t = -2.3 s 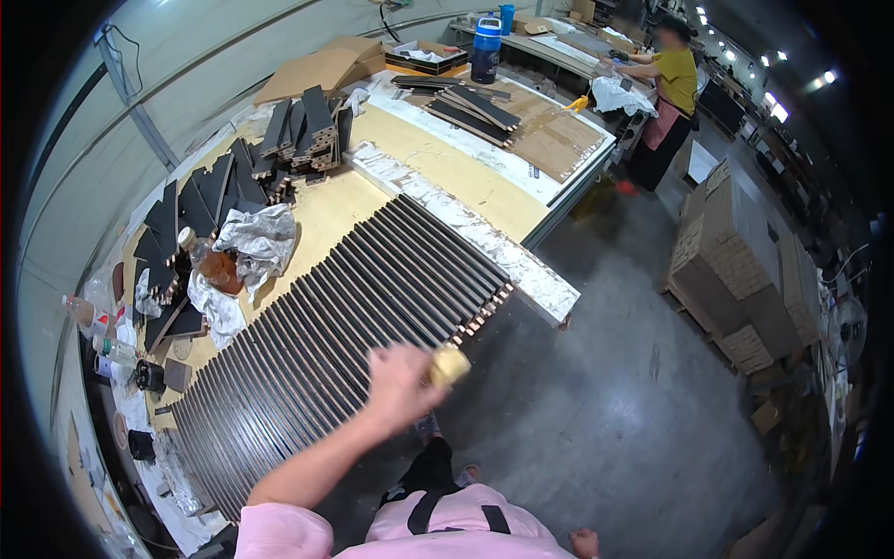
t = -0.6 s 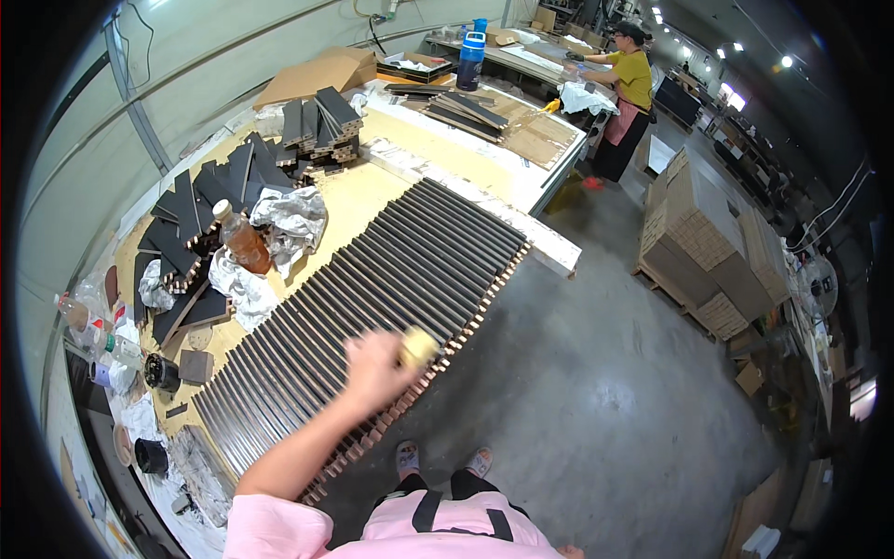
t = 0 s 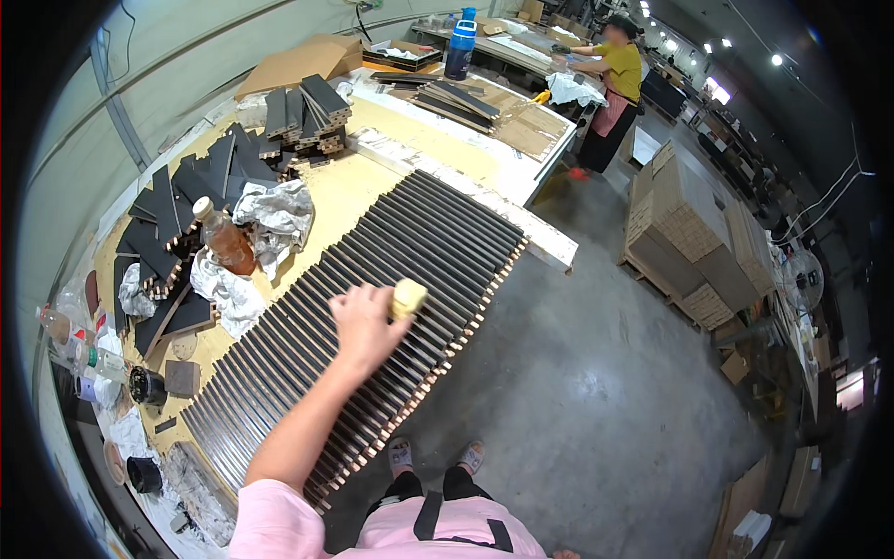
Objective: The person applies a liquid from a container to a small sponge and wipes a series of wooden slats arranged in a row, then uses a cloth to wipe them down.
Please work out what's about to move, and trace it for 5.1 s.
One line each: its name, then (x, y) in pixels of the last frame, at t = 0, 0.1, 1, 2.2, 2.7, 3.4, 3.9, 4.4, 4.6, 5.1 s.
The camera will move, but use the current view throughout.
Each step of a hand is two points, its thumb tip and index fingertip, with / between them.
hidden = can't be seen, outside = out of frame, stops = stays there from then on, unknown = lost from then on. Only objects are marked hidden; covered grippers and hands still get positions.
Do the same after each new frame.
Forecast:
small yellow sponge applicator: (407, 298) (419, 314) (422, 373) (457, 376) (395, 404) (240, 370) (167, 508) (167, 503) (167, 503) hidden
large crumpled stained white cloth: (275, 217) (275, 217) (275, 217) (275, 217) (275, 217) (275, 217) (275, 217) (275, 217) (275, 217) (295, 210)
left hand: (411, 321)/(396, 302) (413, 334)/(406, 309) (406, 389)/(416, 362) (451, 393)/(437, 374) (385, 411)/(372, 390) (250, 384)/(236, 376) (160, 504)/(171, 502) (158, 431)/(155, 424) (224, 333)/(226, 315) (291, 209)/(296, 196)
right hand: outside outside outside outside (542, 552)/(545, 545) (539, 527)/(540, 519) (537, 514)/(535, 508) (507, 534)/(508, 529) (490, 548)/(495, 541) (533, 532)/(536, 524)

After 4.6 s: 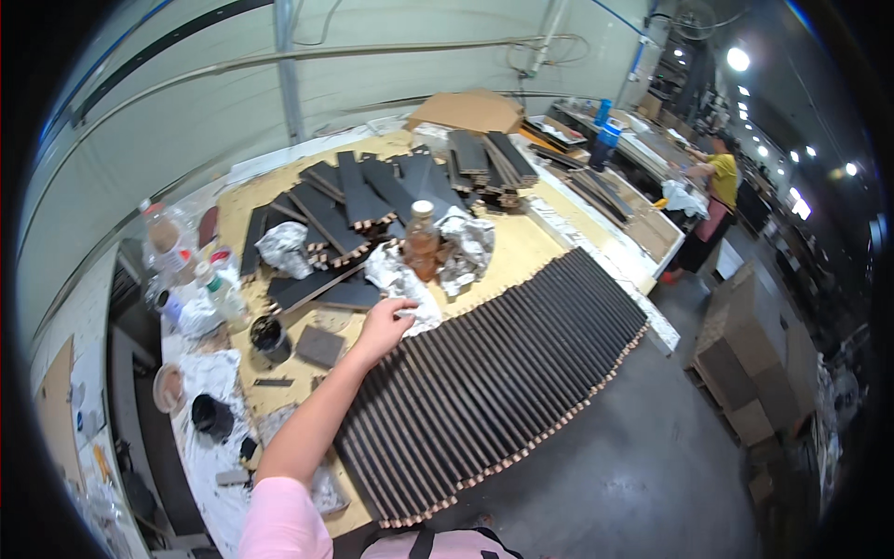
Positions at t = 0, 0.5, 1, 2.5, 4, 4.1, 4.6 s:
large crumpled stained white cloth: (467, 247) (503, 240) (584, 317) (603, 263) (556, 236) (614, 308) (526, 263)
left hand: (412, 320)/(416, 306) (510, 241)/(509, 232) (588, 329)/(585, 288) (607, 271)/(608, 265) (569, 251)/(564, 245) (609, 314)/(616, 306) (534, 263)/(530, 260)
right hand: outside outside (655, 387)/(656, 378) (639, 339)/(651, 322) (621, 360)/(635, 344) stops

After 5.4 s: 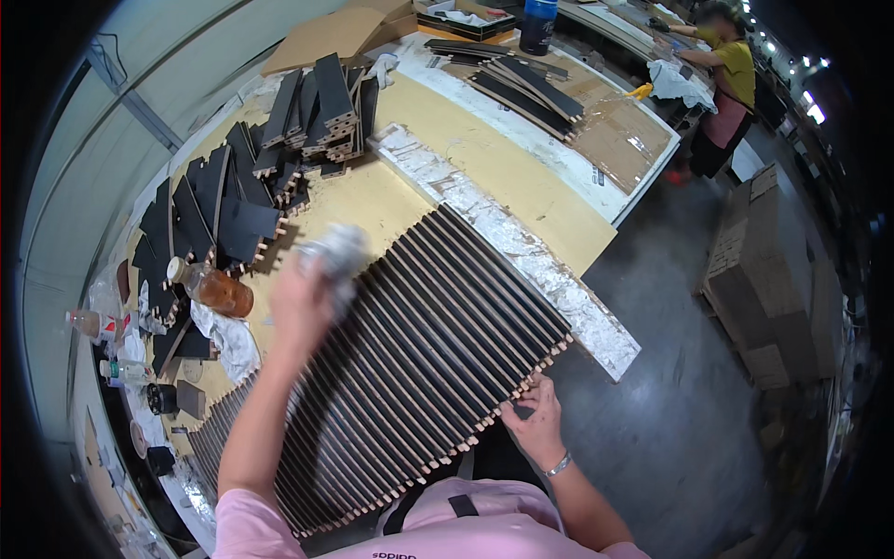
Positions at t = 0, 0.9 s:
large crumpled stained white cloth: (337, 263) (293, 318)
left hand: (335, 288)/(338, 274) (311, 336)/(313, 298)
right hand: (499, 405)/(525, 376) (441, 493)/(465, 470)

